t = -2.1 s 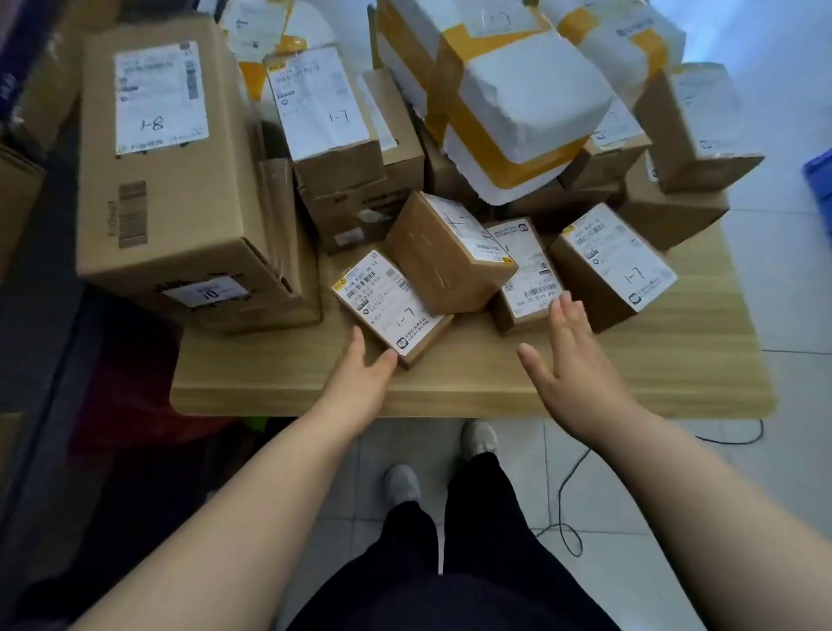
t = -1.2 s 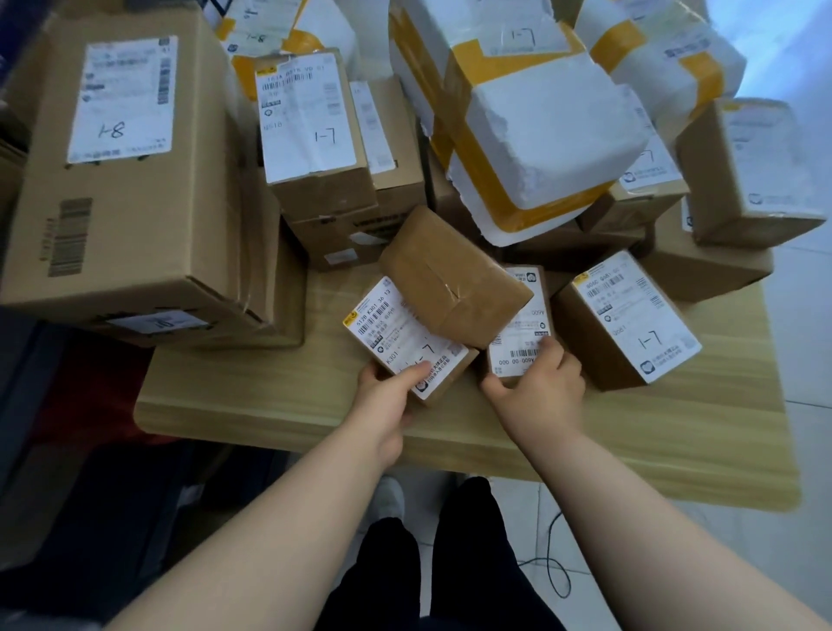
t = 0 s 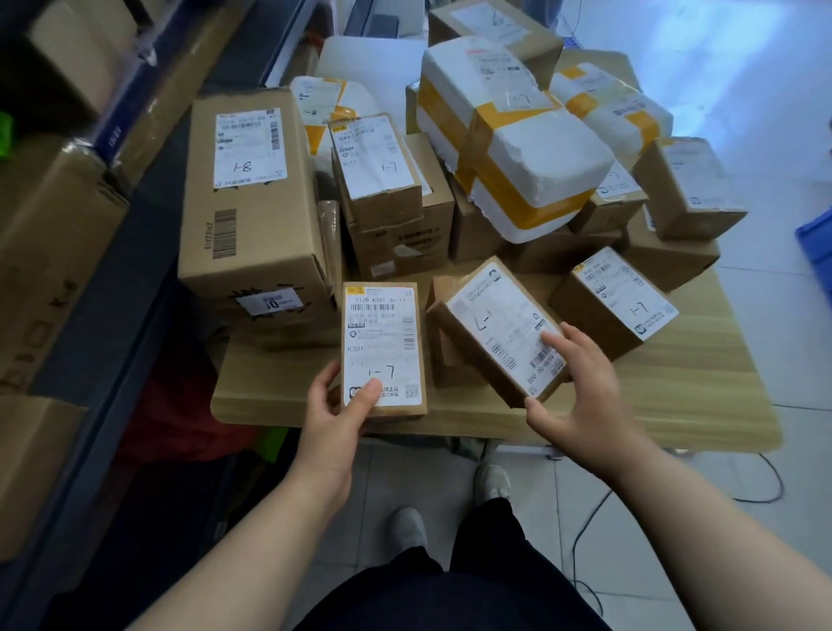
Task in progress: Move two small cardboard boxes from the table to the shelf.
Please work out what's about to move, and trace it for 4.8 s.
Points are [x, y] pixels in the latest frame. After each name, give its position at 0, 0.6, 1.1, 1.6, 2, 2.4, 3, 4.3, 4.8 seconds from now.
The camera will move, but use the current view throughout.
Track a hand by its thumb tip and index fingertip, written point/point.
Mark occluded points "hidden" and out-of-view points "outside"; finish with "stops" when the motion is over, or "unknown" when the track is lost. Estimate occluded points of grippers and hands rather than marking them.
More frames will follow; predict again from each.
small cardboard box with white label: [382, 349] [377, 354] [390, 336] [404, 334] [368, 620] hidden hidden hidden hidden
small cardboard box with white label: [502, 330] [485, 311] [501, 316] [494, 329] [441, 466] outside hidden hidden hidden
left hand: [380, 385]/[344, 357] [369, 378]/[340, 360] [387, 365]/[361, 347] [405, 377]/[369, 343] outside/[319, 589] unknown
right hand: [524, 406]/[538, 336] [532, 317]/[549, 258] [501, 331]/[539, 331] [520, 344]/[521, 314] [493, 488]/[458, 426] outside unknown

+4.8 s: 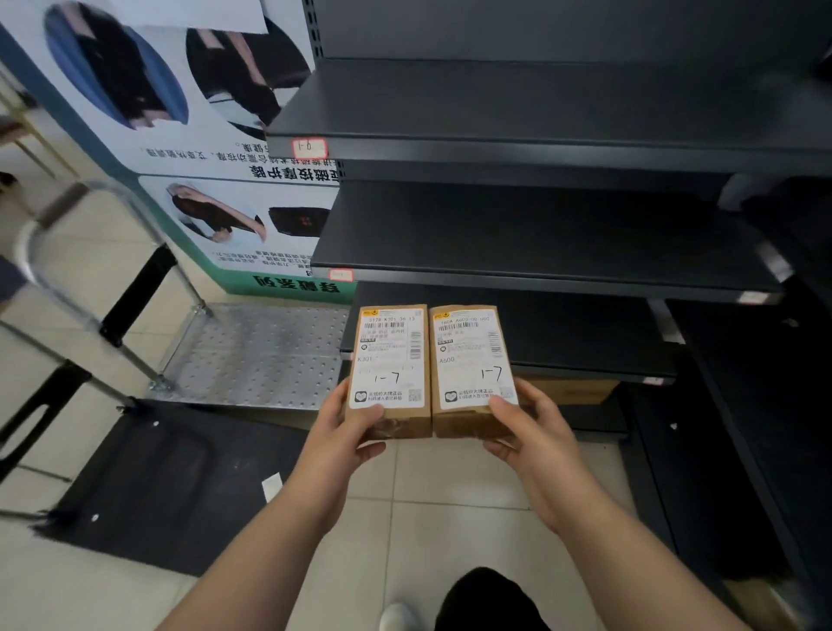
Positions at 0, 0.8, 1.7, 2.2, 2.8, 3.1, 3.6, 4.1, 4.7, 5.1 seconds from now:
small cardboard box with white label: [390, 367] [361, 225] [338, 209] [328, 196] [328, 189] [326, 184] [346, 191] hidden hidden hidden
small cardboard box with white label: [469, 366] [416, 237] [390, 227] [385, 218] [386, 210] [383, 207] [383, 207] hidden hidden hidden
left hand: [375, 407]/[368, 373] [351, 264]/[341, 259] [333, 238]/[323, 232] [342, 265]/[348, 254] [345, 249]/[347, 214] [350, 249]/[354, 214] [489, 320]/[511, 278] outside unknown
right hand: [489, 397]/[504, 374] [430, 249]/[440, 245] [407, 235]/[418, 242] [369, 266]/[389, 254] [371, 249]/[390, 216] [374, 254]/[394, 227] [506, 317]/[542, 286] outside unknown

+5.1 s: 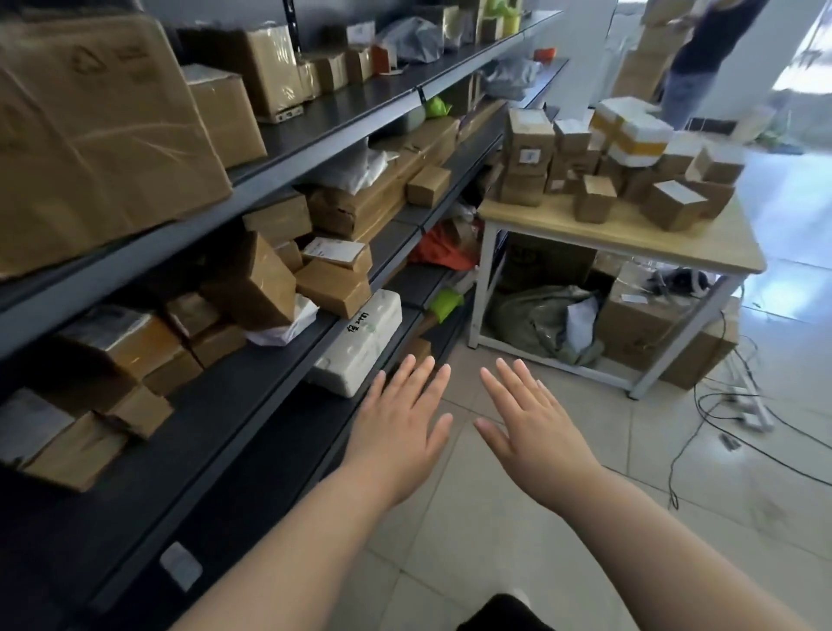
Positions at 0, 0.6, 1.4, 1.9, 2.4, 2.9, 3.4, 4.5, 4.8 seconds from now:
small cardboard box with white label: hidden [675, 160] [675, 160] [675, 160] [675, 160] [675, 160] [675, 160] [649, 111] [652, 114]
left hand: [448, 405]/[445, 353] [569, 249]/[562, 222] [624, 183]/[624, 163] [615, 152]/[618, 136] [626, 165]/[626, 154] [641, 164]/[636, 153] [613, 151]/[605, 142] [587, 131]/[564, 128] [594, 134]/[570, 136]
right hand: [475, 412]/[484, 357] [586, 254]/[594, 222] [650, 173]/[665, 155] [633, 159]/[650, 149] [654, 165]/[667, 157] [686, 149]/[700, 137] [667, 157]/[681, 145] [649, 102]/[668, 90] [652, 102]/[674, 95]

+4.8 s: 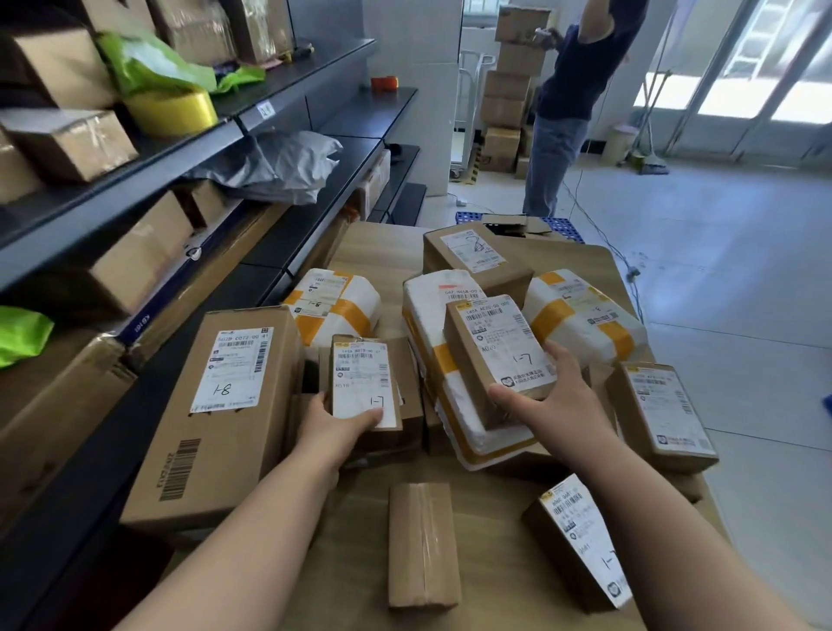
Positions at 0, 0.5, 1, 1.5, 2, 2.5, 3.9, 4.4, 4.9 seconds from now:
small cardboard box with white label: [364, 388] [429, 366] [435, 387] [317, 527] hidden hidden hidden hidden hidden
small cardboard box with white label: [502, 354] [503, 355] [525, 362] [420, 455] outside hidden hidden hidden hidden
left hand: [381, 411]/[339, 389] [454, 390]/[413, 360] [458, 425]/[429, 384] [350, 588]/[310, 530] unknown
right hand: [491, 386]/[543, 335] [507, 384]/[540, 342] [553, 405]/[561, 352] [447, 525]/[469, 446] unknown

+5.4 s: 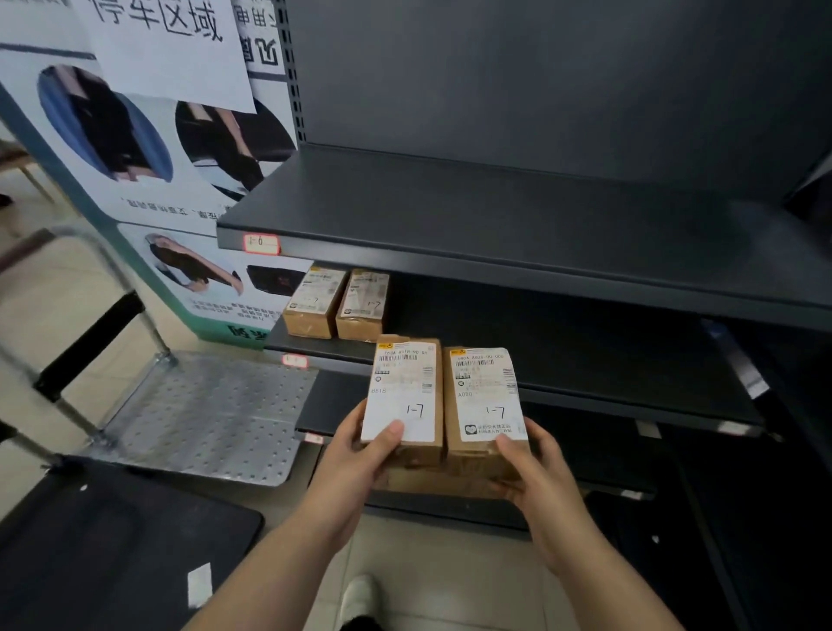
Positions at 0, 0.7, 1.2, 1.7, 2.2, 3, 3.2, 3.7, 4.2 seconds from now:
small cardboard box with white label: [404, 397] [400, 328] [409, 319] [412, 318] [416, 300] [418, 299] [418, 299] hidden hidden
small cardboard box with white label: [485, 405] [456, 335] [461, 319] [469, 311] [470, 309] [468, 306] hidden hidden hidden
left hand: [406, 433]/[392, 398] [402, 354]/[392, 345] [406, 357]/[395, 339] [421, 384]/[415, 369] [425, 354]/[425, 317] [527, 404]/[546, 374] [607, 487]/[640, 454] unknown
right hand: [495, 437]/[512, 414] [469, 359]/[486, 359] [473, 367]/[495, 351] [450, 378]/[472, 354] [455, 350]/[473, 321] [546, 439]/[588, 420] [632, 546]/[695, 538] unknown

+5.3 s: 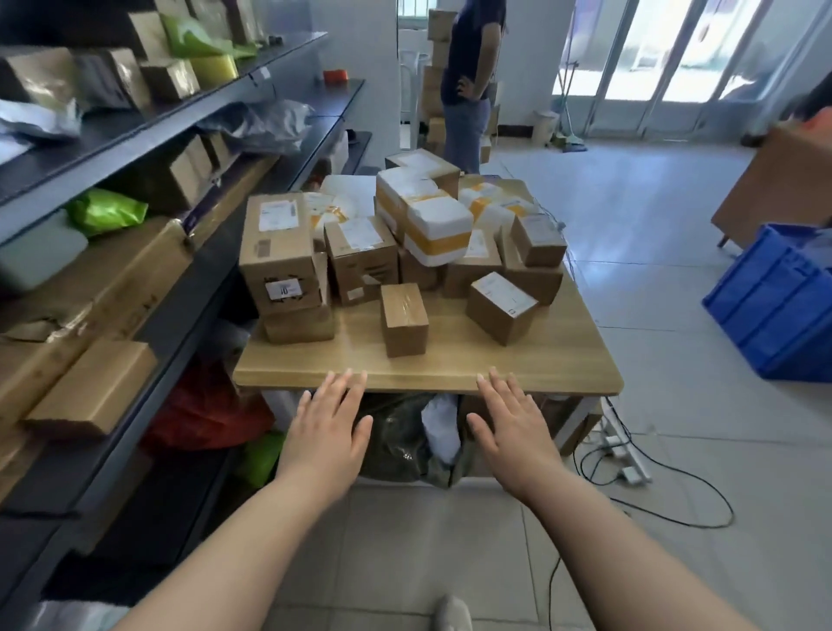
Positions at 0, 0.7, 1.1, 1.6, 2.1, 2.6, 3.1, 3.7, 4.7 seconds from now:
small cardboard box with white label: [538, 239] [538, 239] [538, 239] [538, 239] [538, 239] [538, 239] [531, 228] [499, 280] [470, 313]
left hand: [366, 406]/[358, 360] [438, 290]/[431, 262] [409, 245]/[403, 223] [407, 265]/[405, 251] [490, 264]/[486, 248] [501, 258]/[488, 243] [497, 255]/[480, 244] [510, 265]/[481, 255] [484, 299]/[450, 299]
right hand: [472, 407]/[480, 366] [510, 301]/[518, 277] [484, 252]/[494, 230] [484, 243]/[498, 224] [535, 226]/[551, 203] [529, 235]/[550, 210] [534, 227]/[541, 210] [536, 271]/[536, 252] [522, 298]/[528, 289]

